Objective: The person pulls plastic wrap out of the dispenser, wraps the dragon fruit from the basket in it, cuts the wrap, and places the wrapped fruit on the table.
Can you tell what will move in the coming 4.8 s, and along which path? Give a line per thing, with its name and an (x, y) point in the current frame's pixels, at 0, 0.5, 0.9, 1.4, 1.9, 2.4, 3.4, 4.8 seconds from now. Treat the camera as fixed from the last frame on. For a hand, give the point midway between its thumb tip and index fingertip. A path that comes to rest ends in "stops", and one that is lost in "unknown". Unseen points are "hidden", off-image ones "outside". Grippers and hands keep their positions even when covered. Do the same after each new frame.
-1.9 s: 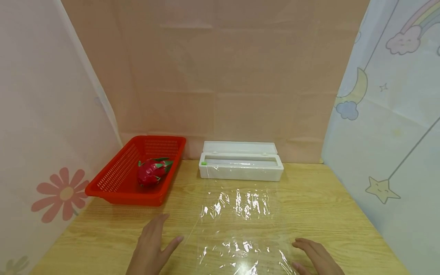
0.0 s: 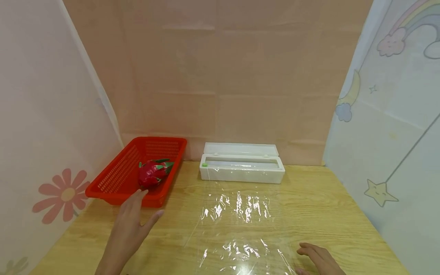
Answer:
left hand: (156, 203) (155, 198) (155, 194) (153, 190) (151, 186) (149, 179) (147, 163) unknown

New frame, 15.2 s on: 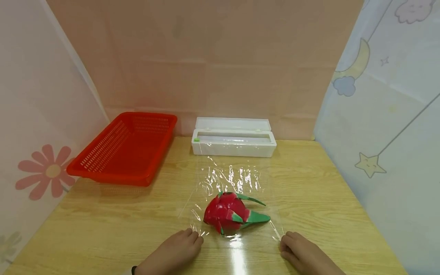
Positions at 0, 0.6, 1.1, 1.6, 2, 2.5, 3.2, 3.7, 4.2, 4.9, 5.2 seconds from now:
left hand: (197, 248) (196, 243) (197, 245) (197, 233) (197, 228) (201, 221) (202, 216) (205, 214) (204, 214) (206, 217) (208, 218)
right hand: (286, 258) (289, 256) (290, 255) (291, 240) (291, 235) (283, 223) (273, 207) (265, 205) (257, 207) (255, 208) (259, 206)

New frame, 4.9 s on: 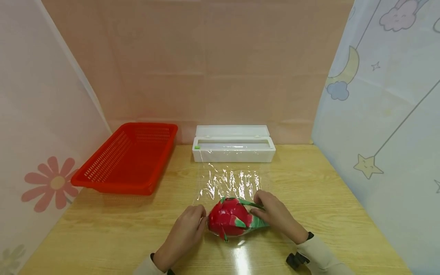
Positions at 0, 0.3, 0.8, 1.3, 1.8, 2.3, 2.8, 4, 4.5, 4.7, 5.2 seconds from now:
red dragon fruit with green leaves: (230, 218) (230, 218) (230, 216) (232, 214) (232, 209) (233, 206) (232, 198) (235, 191) (235, 186) stops
clear plastic wrap sheet: (232, 194) (232, 194) (232, 193) (233, 190) (234, 187) (236, 184) (236, 180) (236, 180) (236, 177) stops
left hand: (210, 222) (211, 223) (220, 230) (224, 227) (225, 221) (224, 210) (222, 201) (223, 187) (223, 182) stops
right hand: (257, 212) (261, 210) (255, 219) (256, 216) (254, 211) (253, 207) (253, 202) (255, 189) (251, 184) (244, 190) (240, 188)

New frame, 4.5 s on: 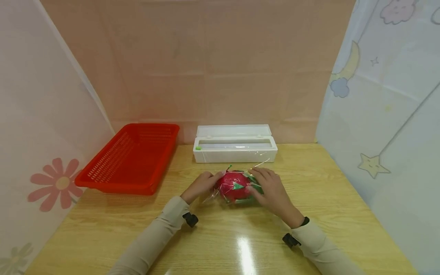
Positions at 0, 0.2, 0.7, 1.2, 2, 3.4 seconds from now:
red dragon fruit with green leaves: (235, 186) (236, 186) (235, 183) (236, 176) (236, 172) (240, 169)
clear plastic wrap sheet: (236, 177) (237, 177) (236, 175) (236, 171) (236, 168) (236, 168)
left hand: (223, 182) (224, 181) (223, 180) (224, 173) (230, 161) unknown
right hand: (251, 183) (243, 190) (240, 188) (243, 181) (242, 174) unknown

